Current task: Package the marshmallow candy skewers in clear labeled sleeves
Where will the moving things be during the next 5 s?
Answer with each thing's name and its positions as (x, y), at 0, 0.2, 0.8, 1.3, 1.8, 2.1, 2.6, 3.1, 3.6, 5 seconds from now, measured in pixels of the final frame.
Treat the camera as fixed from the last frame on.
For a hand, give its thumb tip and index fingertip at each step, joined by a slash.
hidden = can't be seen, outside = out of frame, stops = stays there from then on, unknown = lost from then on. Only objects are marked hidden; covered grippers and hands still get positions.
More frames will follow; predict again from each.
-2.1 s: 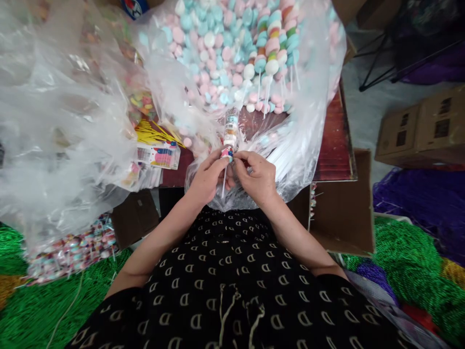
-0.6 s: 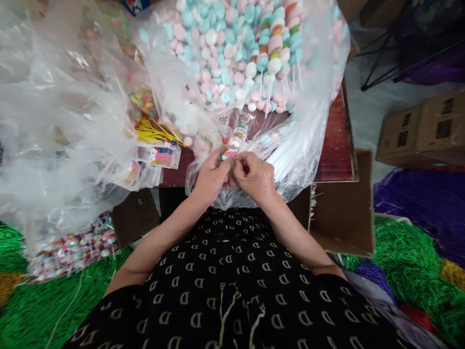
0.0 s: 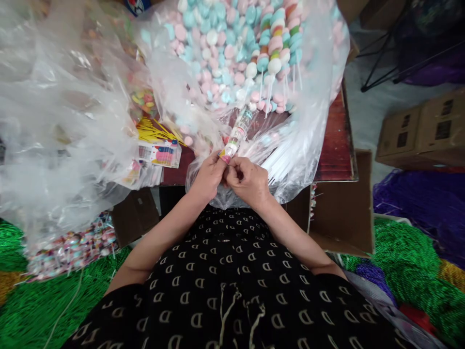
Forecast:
marshmallow skewer in clear labeled sleeve: (238, 133) (233, 137) (212, 122) (215, 128) (224, 129) (218, 128) (212, 118) (213, 123) (210, 122) (240, 144)
left hand: (231, 150)/(232, 161) (226, 154)/(229, 158) (219, 148)/(215, 159) (217, 156)/(217, 167) (223, 158)/(220, 169) (216, 135)/(218, 125) (224, 145)/(222, 160) (227, 153)/(224, 165) (230, 137)/(227, 147) (232, 162)/(234, 178)
right hand: (232, 167)/(228, 168) (234, 170)/(228, 168) (221, 168)/(216, 176) (230, 167)/(222, 163) (231, 165)/(223, 164) (225, 168)/(219, 178) (228, 170)/(220, 161) (231, 171)/(225, 150) (227, 174)/(219, 159) (224, 154)/(221, 140)

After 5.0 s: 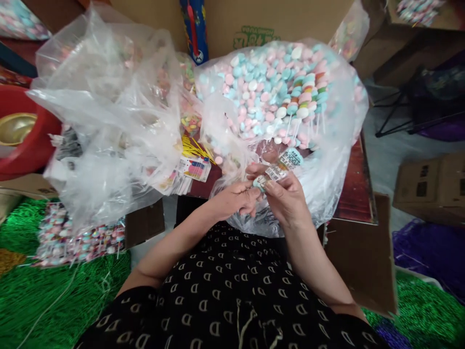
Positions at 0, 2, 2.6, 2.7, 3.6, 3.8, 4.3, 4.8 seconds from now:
marshmallow skewer in clear labeled sleeve: (275, 173) hidden (170, 146) (171, 145) (168, 144) (168, 144) (169, 144) (182, 145)
gold twist tie: hidden hidden hidden hidden hidden hidden (199, 146) (193, 162)

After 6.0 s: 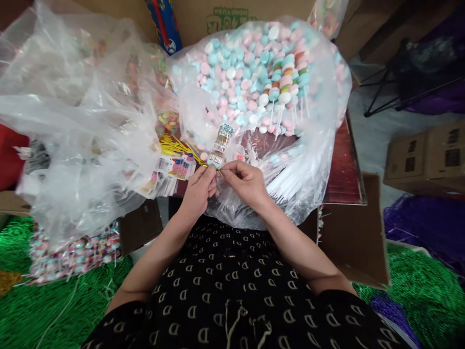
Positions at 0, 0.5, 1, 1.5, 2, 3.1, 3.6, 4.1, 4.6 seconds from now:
marshmallow skewer in clear labeled sleeve: (221, 146) (242, 163) (235, 153) (230, 151) (232, 151) (227, 147) (233, 143) (261, 163) (246, 167)
gold twist tie: (218, 171) (225, 185) (226, 177) (223, 173) (223, 172) (223, 167) (223, 166) hidden hidden
left hand: (218, 163)/(216, 179) (228, 180)/(219, 199) (227, 170)/(225, 192) (225, 166)/(220, 179) (229, 170)/(220, 175) (223, 167)/(219, 173) (226, 168)/(224, 170) (201, 172)/(217, 177) (231, 198)/(259, 225)
right hand: (219, 171)/(220, 173) (227, 187)/(220, 182) (226, 172)/(229, 180) (225, 168)/(226, 177) (224, 170)/(228, 178) (226, 169)/(224, 172) (224, 164)/(231, 171) (243, 151)/(243, 152) (253, 144)/(246, 142)

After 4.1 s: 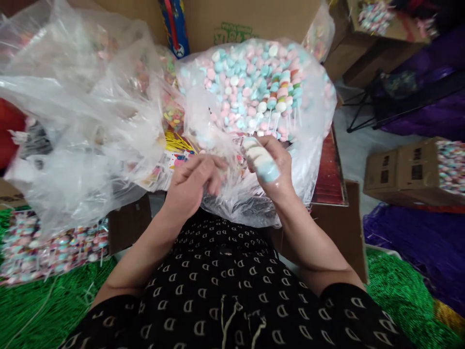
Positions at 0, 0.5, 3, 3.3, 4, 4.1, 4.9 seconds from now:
marshmallow skewer in clear labeled sleeve: (261, 160) (247, 164) hidden hidden hidden hidden hidden
clear sleeve with colorful label: hidden hidden hidden hidden (175, 161) (175, 161) (229, 177)
left hand: (211, 161)/(225, 166) (237, 185)/(260, 212) unknown
right hand: (245, 149)/(245, 150) (255, 143)/(248, 142) (332, 247)/(335, 242) (345, 229)/(344, 221) (298, 197)/(293, 194) (291, 196)/(286, 193) (248, 170)/(246, 171)

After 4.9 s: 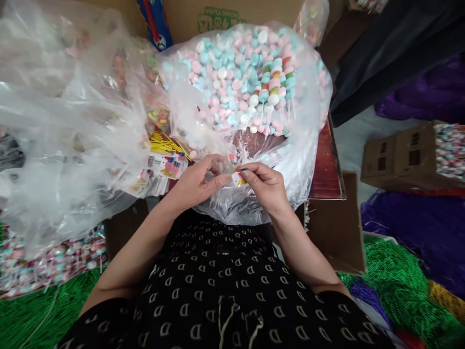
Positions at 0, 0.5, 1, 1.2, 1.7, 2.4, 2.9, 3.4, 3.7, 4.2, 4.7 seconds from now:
clear sleeve with colorful label: (222, 177) (235, 177) (228, 172) (229, 174) (228, 171) (208, 158) (195, 156) (197, 162) (201, 164) (210, 169) (203, 162)
pastel marshmallow skewer: hidden hidden hidden hidden hidden (273, 91) (273, 103) (250, 155) (256, 164) (243, 175) (237, 171)
left hand: (228, 177)/(225, 165) (232, 185)/(227, 185) (222, 170)/(216, 180) (223, 172)/(220, 177) (223, 166)/(221, 175) (202, 147)/(196, 166) (191, 143)/(188, 165) (199, 142)/(192, 169) (204, 148)/(192, 168) (215, 161)/(206, 172) (209, 150)/(204, 154)
right hand: (239, 172)/(237, 172) (251, 167)/(251, 172) (248, 168)/(245, 172) (245, 168)/(246, 177) (246, 159)/(249, 175) (268, 118)/(266, 118) (284, 129)/(280, 133) (282, 166)/(278, 170) (286, 172)/(284, 173) (274, 180)/(273, 183) (266, 182)/(262, 184)

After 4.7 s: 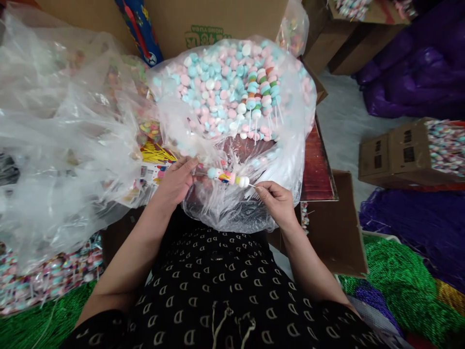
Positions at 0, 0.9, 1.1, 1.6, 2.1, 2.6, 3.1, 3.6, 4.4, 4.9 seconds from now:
clear sleeve with colorful label: (196, 170) (181, 144) (180, 142) (194, 138) (196, 156) (197, 136) (210, 142) (207, 146) (237, 179) (221, 164)
pastel marshmallow skewer: (228, 177) (200, 161) (197, 157) (200, 148) (199, 161) (198, 138) (210, 142) (207, 148) (237, 179) (221, 164)
left hand: (198, 159)/(194, 163) (202, 141)/(204, 142) (201, 140)/(204, 147) (204, 154)/(213, 148) (206, 149)/(212, 158) (222, 170)/(220, 181) (224, 175)/(221, 179) (229, 161)/(227, 165) (236, 203)/(230, 219) (217, 184)/(214, 190)
right hand: (256, 187)/(254, 189) (231, 190)/(225, 190) (227, 191)/(220, 192) (228, 184)/(220, 186) (224, 188)/(217, 189) (230, 184)/(224, 189) (232, 185)/(226, 190) (227, 191)/(222, 197) (240, 185)/(221, 172) (206, 176)/(212, 163)

